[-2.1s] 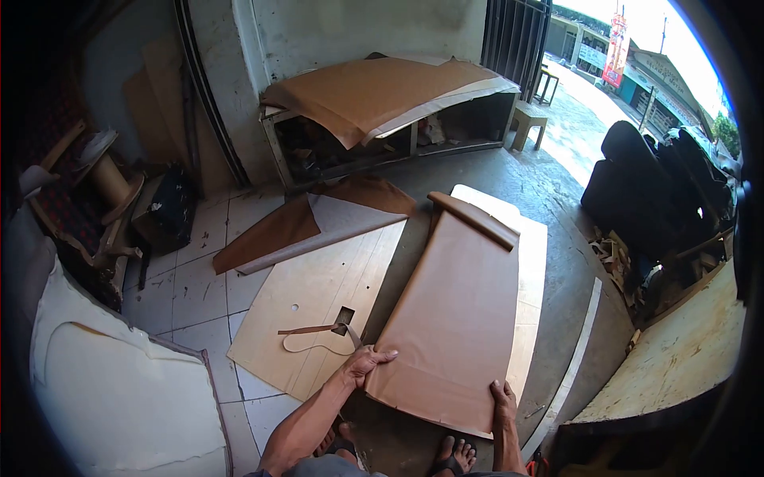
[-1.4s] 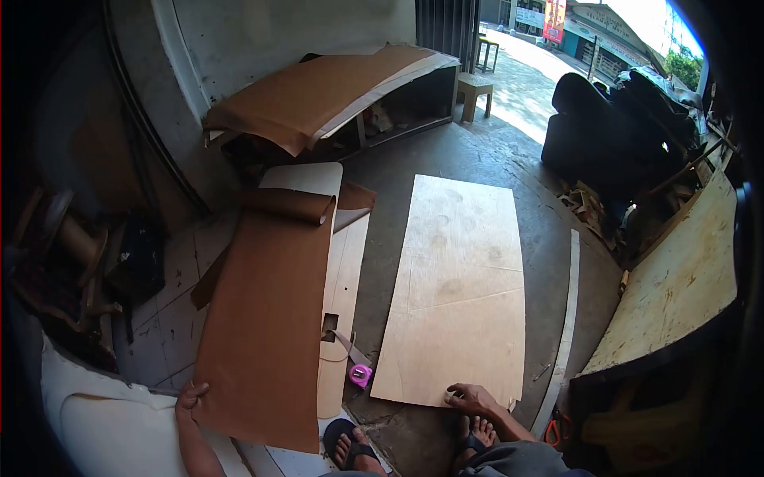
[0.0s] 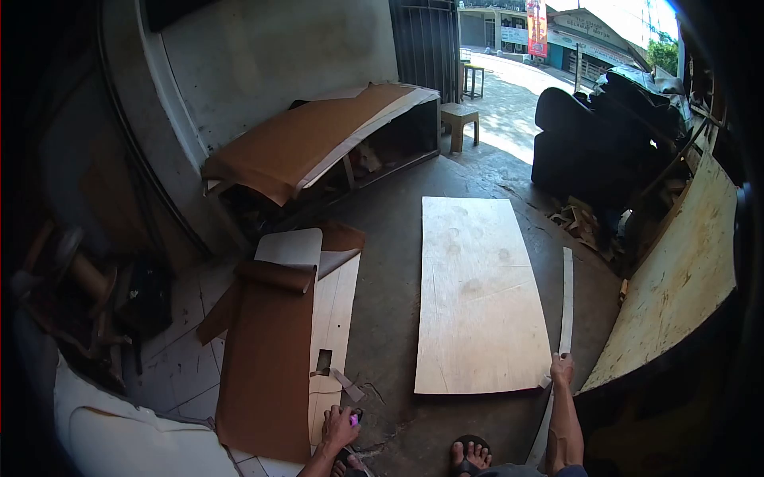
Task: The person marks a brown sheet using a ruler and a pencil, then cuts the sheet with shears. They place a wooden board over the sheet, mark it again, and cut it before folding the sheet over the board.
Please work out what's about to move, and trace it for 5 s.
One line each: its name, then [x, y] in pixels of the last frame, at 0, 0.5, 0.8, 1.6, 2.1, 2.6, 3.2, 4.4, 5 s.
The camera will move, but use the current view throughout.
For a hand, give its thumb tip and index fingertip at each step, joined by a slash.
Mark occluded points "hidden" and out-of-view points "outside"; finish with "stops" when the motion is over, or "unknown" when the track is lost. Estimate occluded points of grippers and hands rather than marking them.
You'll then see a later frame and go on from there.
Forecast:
plain rectangular plywood board: [477, 292] [468, 276] stops
large brown leatherette sheet with pale backing: [310, 135] [310, 135] [306, 133] [379, 287] [424, 344] [428, 355] [432, 367] [441, 383] [465, 402]
rounded plywood board with square cutout: hidden hidden hidden [311, 128] [311, 128] [334, 133] [367, 141] [508, 258] [508, 258]
left hand: [357, 424]/[352, 412] [287, 253]/[292, 259] [279, 186]/[282, 196] [463, 449]/[465, 443] [325, 340]/[322, 337] unknown
right hand: [556, 353]/[561, 357] [512, 388]/[515, 383] [494, 397]/[498, 394] [476, 374]/[469, 370] [537, 421]/[536, 416] unknown

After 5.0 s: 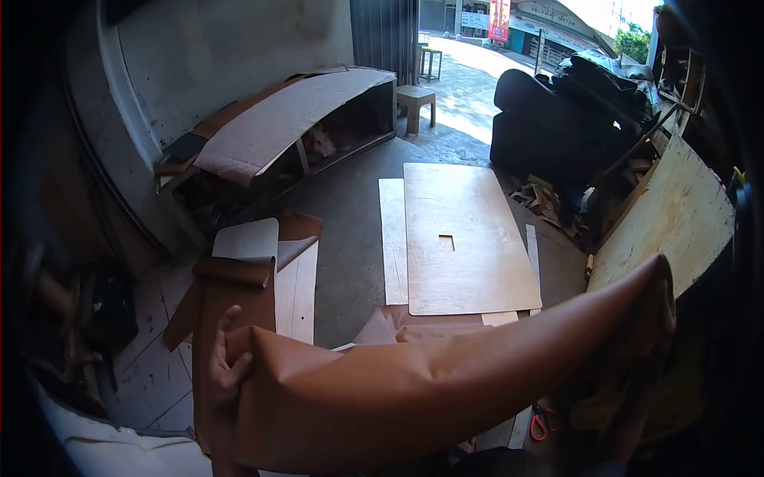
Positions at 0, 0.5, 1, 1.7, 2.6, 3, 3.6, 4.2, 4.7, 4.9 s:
large brown leatherette sheet with pale backing: [442, 388] [485, 91] [478, 226] [482, 276] [474, 296] [452, 275] [447, 274] [454, 264] [526, 267] [526, 267]
rounded plywood board with square cutout: [468, 236] [468, 236] [468, 236] [468, 236] [474, 217] [474, 213] [499, 182] [553, 146] [440, 279] [442, 290]
left hand: [251, 340]/[243, 307] [289, 28]/[294, 14] [357, 273]/[345, 270] [344, 373]/[341, 372] [372, 407]/[369, 388] [432, 357]/[423, 337] [429, 355]/[422, 334] [438, 308]/[431, 289] [414, 447]/[419, 434] unknown
right hand: [645, 274]/[631, 255] [666, 114]/[663, 91] [542, 289]/[538, 286] [543, 358]/[543, 353] [529, 292]/[547, 293] [516, 286]/[538, 281] [565, 233]/[562, 239] [616, 241]/[607, 243] [519, 366]/[509, 369] unknown

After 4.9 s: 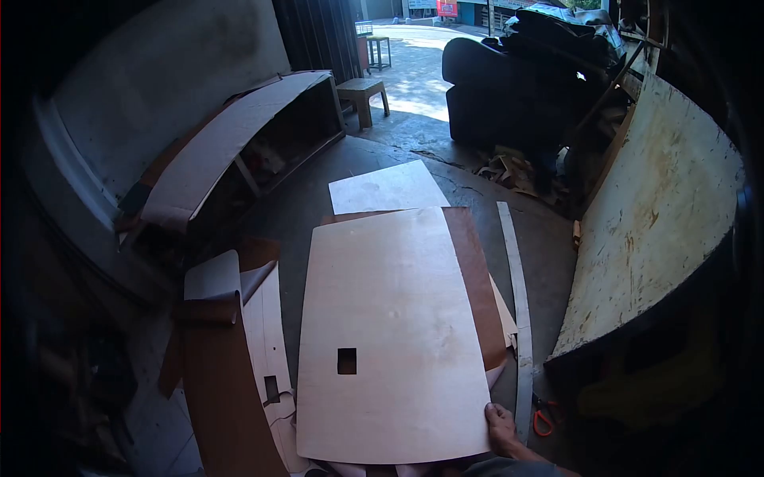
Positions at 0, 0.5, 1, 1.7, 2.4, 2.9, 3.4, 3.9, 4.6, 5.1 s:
large brown leatherette sheet with pale backing: [477, 292] [477, 292] [476, 279] [466, 243] [328, 293] [327, 324] [339, 351] [362, 368] [367, 377] [385, 379]
rounded plywood board with square cutout: [386, 317] [402, 335] [401, 331] [400, 330] [403, 265] stops

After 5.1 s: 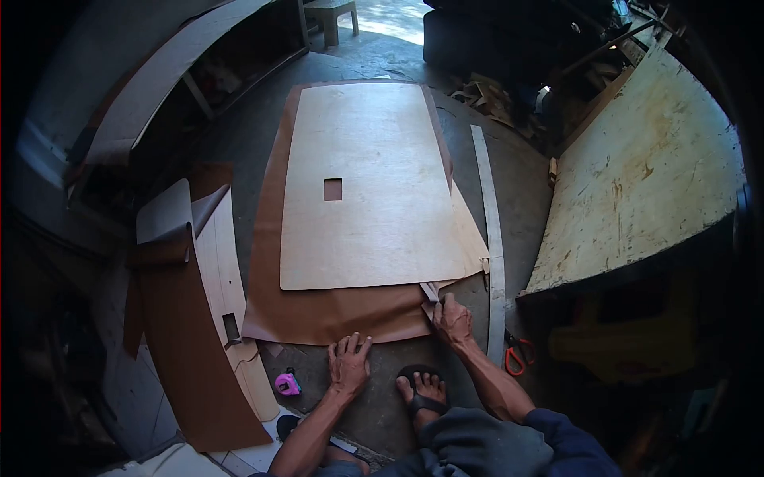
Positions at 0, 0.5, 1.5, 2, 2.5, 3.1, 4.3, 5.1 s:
large brown leatherette sheet with pale backing: [352, 312] [363, 311] [368, 315] [372, 317] [372, 318] [335, 313] [349, 309] [349, 309]
dark pencil: hidden hidden hidden hidden [482, 276] [383, 286] [382, 280] hidden
left hand: [365, 360]/[370, 340] [368, 341]/[367, 330] [347, 311]/[341, 286] [347, 317]/[340, 292] [381, 345]/[373, 318] stops
right hand: [437, 306]/[443, 302] [466, 295]/[481, 287] [467, 285]/[472, 285] [492, 288]/[496, 285] [483, 284]/[489, 281] [390, 297]/[386, 293] [382, 283]/[379, 275] [451, 251]/[470, 243]

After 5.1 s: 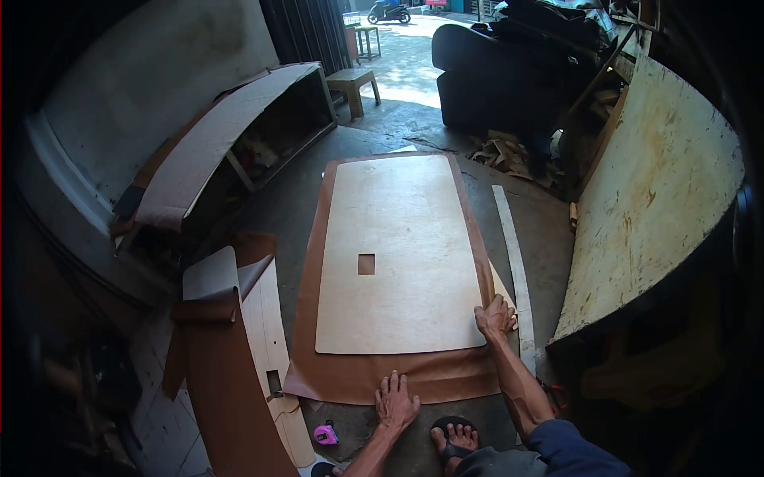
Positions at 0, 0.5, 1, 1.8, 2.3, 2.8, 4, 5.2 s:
large brown leatherette sheet with pale backing: [394, 370] [382, 372] [391, 348] [313, 370] [300, 388] [321, 190] [384, 325] [434, 312]
rounded plywood board with square cutout: [398, 253] [388, 255] [401, 223] [443, 199] stops
left hand: [416, 398]/[402, 375] [420, 400]/[403, 377] [402, 393]/[402, 380] outside outside [103, 294]/[111, 290] [329, 382]/[331, 380] [413, 393]/[406, 389]
right hand: [479, 309]/[496, 300] [455, 309]/[468, 312] [469, 247]/[462, 249] [416, 300]/[429, 285] [374, 312]/[381, 307] [595, 109]/[597, 115] [376, 391]/[363, 384] [501, 299]/[512, 281]

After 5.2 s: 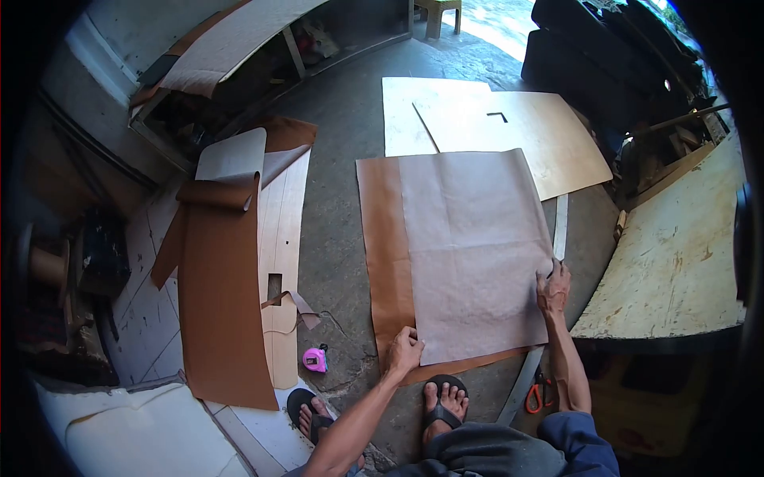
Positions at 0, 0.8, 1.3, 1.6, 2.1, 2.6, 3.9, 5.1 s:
orange-handled shears: [537, 392] [537, 392] [537, 392] [537, 392] [537, 392] [537, 392] [446, 432] [421, 402]
left hand: [423, 339]/[415, 333] [420, 348]/[413, 348] [422, 349]/[413, 349] [417, 339]/[410, 342] [412, 334]/[404, 336] [396, 338]/[374, 327] [404, 371]/[405, 371] [403, 375]/[407, 373]
right hand: [539, 273]/[555, 259] [517, 284]/[527, 269] [556, 283]/[563, 285] [554, 281]/[561, 286] [551, 277]/[557, 280] [516, 363]/[518, 359] [443, 429]/[448, 447] [414, 401]/[425, 410]

